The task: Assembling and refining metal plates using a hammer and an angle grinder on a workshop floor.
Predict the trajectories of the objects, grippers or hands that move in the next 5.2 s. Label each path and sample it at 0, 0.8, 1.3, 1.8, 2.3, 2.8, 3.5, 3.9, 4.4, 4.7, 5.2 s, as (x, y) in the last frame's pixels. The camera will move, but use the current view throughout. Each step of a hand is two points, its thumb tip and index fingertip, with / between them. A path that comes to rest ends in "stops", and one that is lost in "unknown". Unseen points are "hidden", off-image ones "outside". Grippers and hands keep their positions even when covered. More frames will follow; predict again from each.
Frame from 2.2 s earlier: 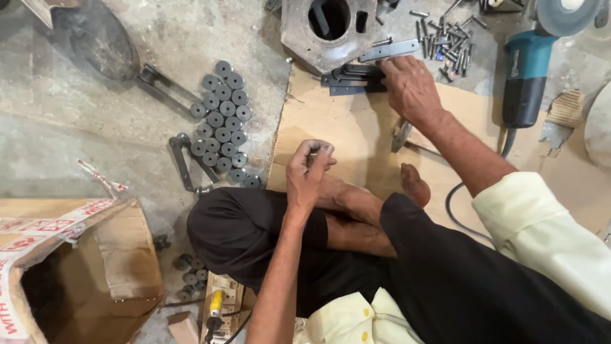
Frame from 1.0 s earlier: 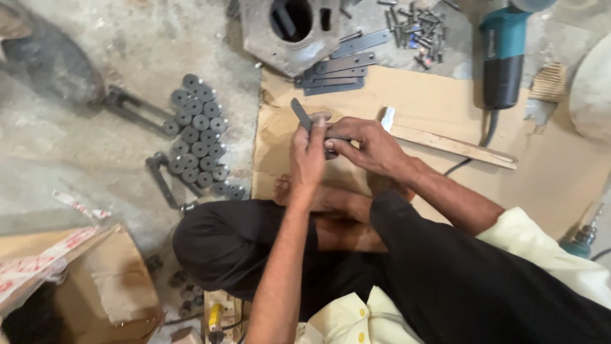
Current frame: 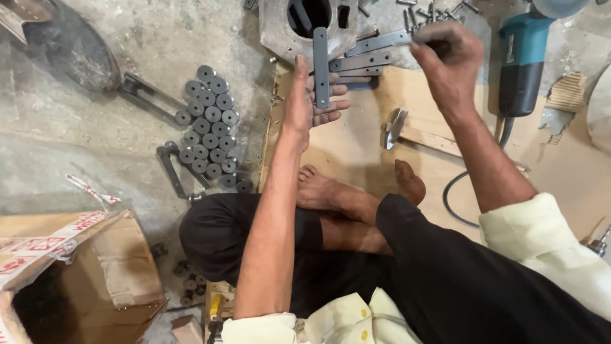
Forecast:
gray metal plate with holes: (322, 67) (303, 64) (309, 60) (309, 62) (309, 62) (308, 59) (306, 59) (306, 56) (306, 57) (307, 54) (306, 59)
wooden-handled hammer: (439, 145) (439, 145) (439, 145) (439, 145) (439, 145) (439, 145) (389, 75) (388, 68) (451, 57) (373, 56) (414, 44)
small metal rivet pin: (405, 43) (370, 30) hidden hidden hidden (314, 32) (312, 32) (312, 29) (312, 30) (312, 29) (310, 37)
left hand: (300, 62)/(334, 77) (285, 60)/(332, 72) (310, 70)/(324, 88) (309, 70)/(323, 90) (309, 70)/(322, 89) (307, 72)/(320, 91) (305, 70)/(317, 91) (306, 70)/(320, 91) (305, 68)/(319, 90) (306, 65)/(318, 89) (305, 71)/(319, 95)
right hand: (416, 42)/(423, 35) (376, 31)/(385, 25) (327, 22)/(336, 13) (312, 37)/(313, 35) (315, 42)/(312, 38) (366, 49)/(376, 38) (396, 96)/(404, 71) (386, 64)/(395, 38) (442, 61)/(447, 39) (374, 71)/(387, 65) (405, 57)/(406, 62)

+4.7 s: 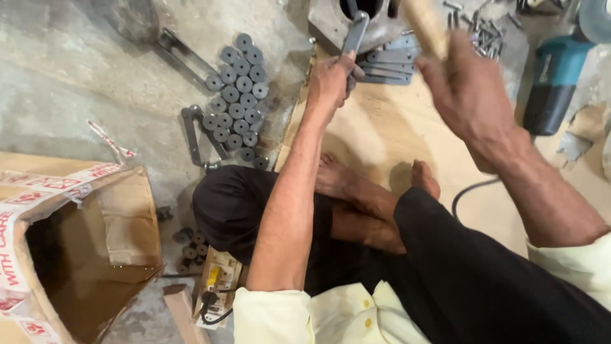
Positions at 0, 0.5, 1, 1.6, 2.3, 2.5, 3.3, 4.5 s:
gray metal plate with holes: (352, 40) (351, 45) (355, 46) (356, 45) (303, 132) (293, 151) (296, 206) (329, 144)
wooden-handled hammer: (434, 43) (487, 30) (537, 41) (418, 63) (398, 144) (474, 140) stops
round metal roller: hidden hidden hidden hidden hidden hidden (277, 95) (340, 118)
small metal rivet pin: (363, 15) (359, 23) (363, 23) (363, 24) (305, 102) (297, 128) hidden (333, 119)
left hand: (350, 51)/(357, 77) (347, 57)/(356, 84) (353, 57)/(360, 84) (353, 57)/(360, 84) (294, 127)/(313, 141) (286, 152)/(306, 166) (287, 196)/(308, 201) (315, 128)/(337, 154)
right hand: (425, 62)/(436, 60) (466, 48)/(462, 56) (510, 57)/(496, 42) (419, 89)/(434, 98) (379, 108)/(380, 98) (307, 104)/(303, 84) (275, 97)/(267, 76) (348, 126)/(340, 107)

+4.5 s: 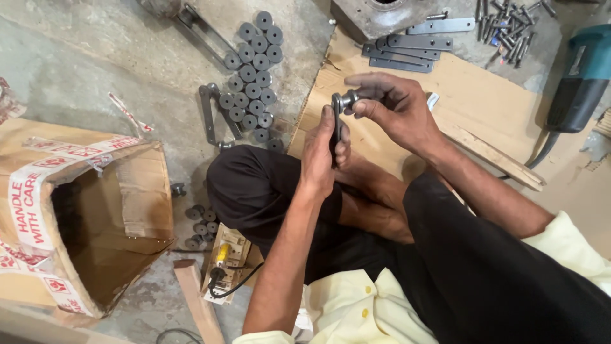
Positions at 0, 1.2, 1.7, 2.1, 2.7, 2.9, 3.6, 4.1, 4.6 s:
gray metal plate with holes: (336, 126) (369, 68) (367, 43) stops
gray metal plate with holes: (441, 26) (441, 26) (429, 27) (444, 36) (426, 80) (410, 81) (392, 53) (400, 49) (375, 52)
round metal roller: (349, 100) (389, 31) (381, 21) (381, 22) (382, 21) (382, 21) (379, 20) (378, 23) hidden
small metal rivet pin: (342, 100) hidden (382, 20) (382, 21) (383, 20) (383, 20) hidden hidden hidden
left hand: (323, 109)/(344, 137) (371, 62)/(385, 70) (365, 49)/(370, 71) (366, 49)/(370, 72) (366, 48)/(370, 72) (366, 48)/(371, 71) (367, 45)/(372, 66) (365, 46)/(371, 69) (359, 43)/(369, 55)
right hand: (357, 108)/(350, 88) (388, 45)/(396, 10) (454, 34)/(455, 17) (460, 47)/(463, 37) (455, 33)/(419, 44) (424, 52)/(393, 57) (396, 36)/(393, 38) (397, 33)/(395, 37) (380, 33)/(381, 45)

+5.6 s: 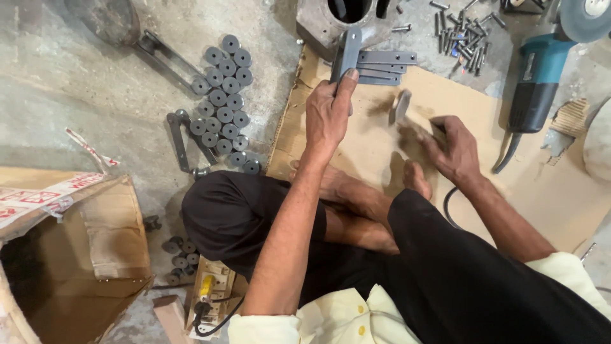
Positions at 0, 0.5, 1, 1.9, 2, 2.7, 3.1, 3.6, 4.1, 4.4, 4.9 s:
gray metal plate with holes: (337, 64) (334, 61) hidden hidden hidden hidden (341, 52) (342, 55) hidden hidden hidden
wooden-handled hammer: (434, 145) (424, 77) (453, 148) (425, 159) stops
teal angle grinder: (540, 66) (540, 66) (540, 66) (546, 67) (541, 65) (485, 108) (486, 93) (457, 77) (460, 71) (456, 71) (453, 73)
left hand: (353, 74)/(348, 109) (347, 71)/(344, 109) (339, 72)/(343, 91) (334, 70)/(338, 82) (334, 72)/(338, 84) (328, 69)/(332, 83) (329, 69)/(331, 81) (331, 67)/(332, 79) (333, 67)/(333, 81) (333, 67)/(333, 81) (334, 62)/(335, 79)
right hand: (423, 139)/(436, 122) (395, 66)/(410, 53) (433, 137)/(444, 122) (580, 74)/(520, 69) (571, 68)/(527, 77) (505, 108)/(462, 96) (482, 90)/(485, 77) (430, 102)/(476, 63) (436, 98)/(480, 65) (429, 96)/(479, 62) (432, 100)/(471, 58)

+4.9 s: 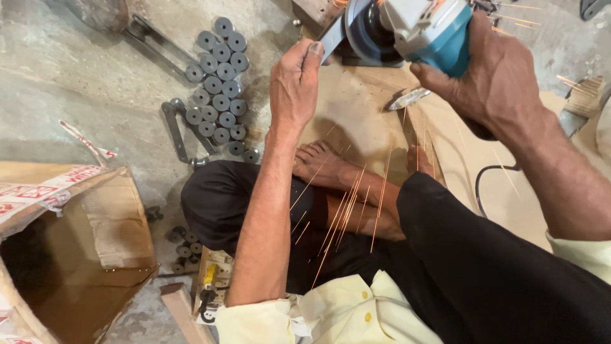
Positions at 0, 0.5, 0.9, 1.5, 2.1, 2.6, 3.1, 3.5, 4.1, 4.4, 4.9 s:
wooden-handled hammer: (418, 137) (418, 137) (418, 137) (418, 137) (418, 137) (418, 137) (418, 137) (418, 137) (418, 137) (418, 137) (430, 127)
teal angle grinder: (441, 46) (443, 43) (440, 43) (443, 47) (426, 58) (450, 49) (457, 47) (525, 76) (566, 74) (577, 30) (551, 52)
right hand: (421, 76)/(461, 28) (420, 78)/(467, 38) (421, 74)/(467, 33) (427, 77)/(478, 45) (408, 81)/(456, 41) (433, 67)/(481, 37) (436, 71)/(483, 40) (553, 74)/(508, 75) (512, 110)/(531, 103) (514, 69)/(534, 67) (420, 122)/(433, 118)

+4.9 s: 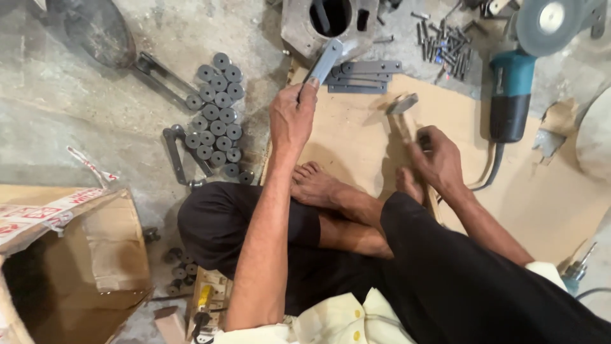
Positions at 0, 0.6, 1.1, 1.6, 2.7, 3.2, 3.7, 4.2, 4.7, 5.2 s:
gray metal plate with holes: (322, 67) (324, 72) (328, 68) (326, 67) (324, 67) (325, 69) (330, 66) (327, 72) (330, 69) (325, 97)
wooden-handled hammer: (417, 148) (400, 99) (428, 72) (489, 94) (477, 85) (407, 80) (456, 69) (401, 95) (416, 89) (454, 148)
left hand: (311, 80)/(313, 98) (317, 82)/(313, 99) (316, 82)/(315, 99) (315, 79)/(313, 105) (315, 76)/(315, 104) (317, 76)/(310, 94) (317, 77)/(313, 94) (318, 78)/(313, 97) (320, 79)/(316, 95) (312, 106)/(328, 128)
right hand: (408, 142)/(420, 139) (400, 123)/(413, 124) (416, 98)/(423, 102) (433, 112)/(432, 101) (433, 112)/(431, 107) (408, 108)/(426, 98) (429, 110)/(430, 108) (406, 119)/(425, 108) (406, 118)/(413, 118) (462, 159)/(473, 154)

